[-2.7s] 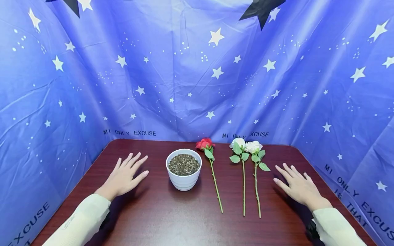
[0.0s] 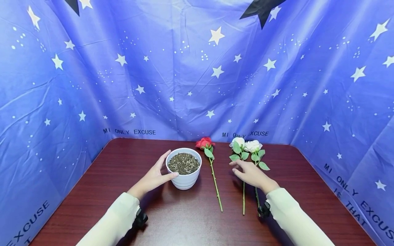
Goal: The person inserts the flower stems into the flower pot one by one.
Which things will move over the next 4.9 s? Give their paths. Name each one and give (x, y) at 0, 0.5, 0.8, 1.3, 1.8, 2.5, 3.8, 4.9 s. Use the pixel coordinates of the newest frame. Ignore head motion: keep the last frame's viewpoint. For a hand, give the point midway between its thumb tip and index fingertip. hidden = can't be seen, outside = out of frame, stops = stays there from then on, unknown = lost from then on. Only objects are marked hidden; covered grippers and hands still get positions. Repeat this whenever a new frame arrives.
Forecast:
red rose: (212, 164) (212, 164) (212, 164) (211, 164) (213, 162) (216, 151) (210, 115) (186, 112)
right hand: (235, 168) (222, 170) (216, 171) (214, 172) (215, 169) (218, 159) (211, 129) (185, 131)

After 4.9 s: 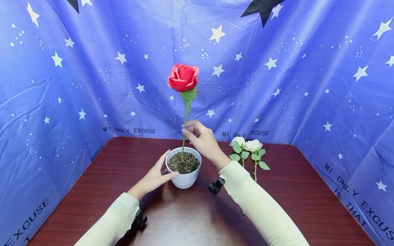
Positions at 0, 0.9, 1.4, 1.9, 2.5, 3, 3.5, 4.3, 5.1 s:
red rose: (187, 111) (180, 118) (178, 121) (178, 122) (176, 124) (180, 123) (177, 123) (178, 123) (181, 123)
right hand: (185, 130) (180, 134) (179, 139) (179, 140) (178, 143) (179, 142) (178, 143) (177, 141) (183, 141)

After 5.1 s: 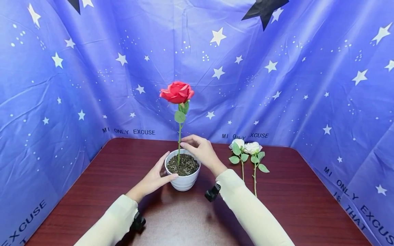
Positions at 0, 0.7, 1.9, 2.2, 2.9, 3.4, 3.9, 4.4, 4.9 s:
white rose: (243, 167) (243, 167) (243, 167) (243, 169) (242, 170) (242, 170) (245, 161) (242, 149) (237, 136)
right hand: (183, 143) (208, 147) (244, 167) (246, 171) (245, 178) (245, 180) (245, 171) (242, 159) (235, 147)

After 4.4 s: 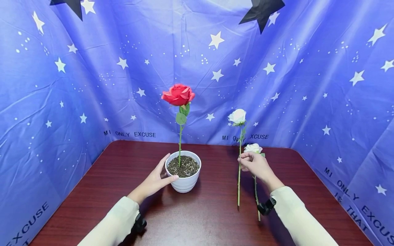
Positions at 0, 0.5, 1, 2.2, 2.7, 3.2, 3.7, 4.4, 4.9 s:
white rose: (240, 148) (234, 134) (228, 122) (206, 110) (200, 115) (196, 119) (199, 122) (193, 126) (193, 126)
right hand: (242, 160) (235, 148) (226, 137) (201, 130) (197, 133) (193, 138) (194, 143) (191, 146) (190, 146)

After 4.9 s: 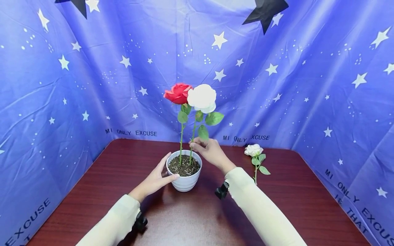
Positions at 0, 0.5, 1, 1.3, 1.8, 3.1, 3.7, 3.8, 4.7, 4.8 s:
white rose: (195, 126) (196, 124) (197, 124) (198, 124) (201, 123) (203, 123) stops
right hand: (192, 145) (193, 146) (193, 145) (194, 144) (195, 144) (196, 143) (203, 144) (205, 145) (231, 153) (234, 154)

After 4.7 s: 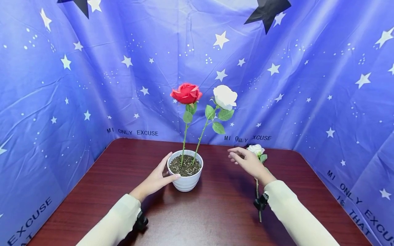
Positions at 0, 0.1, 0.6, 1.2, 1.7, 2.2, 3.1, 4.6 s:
white rose: (257, 180) (257, 180) (257, 180) (257, 180) (257, 180) (257, 174) (257, 172) (255, 150)
right hand: (233, 153) (235, 154) (247, 162) (262, 173) (263, 178) (260, 179) (258, 179) (255, 158)

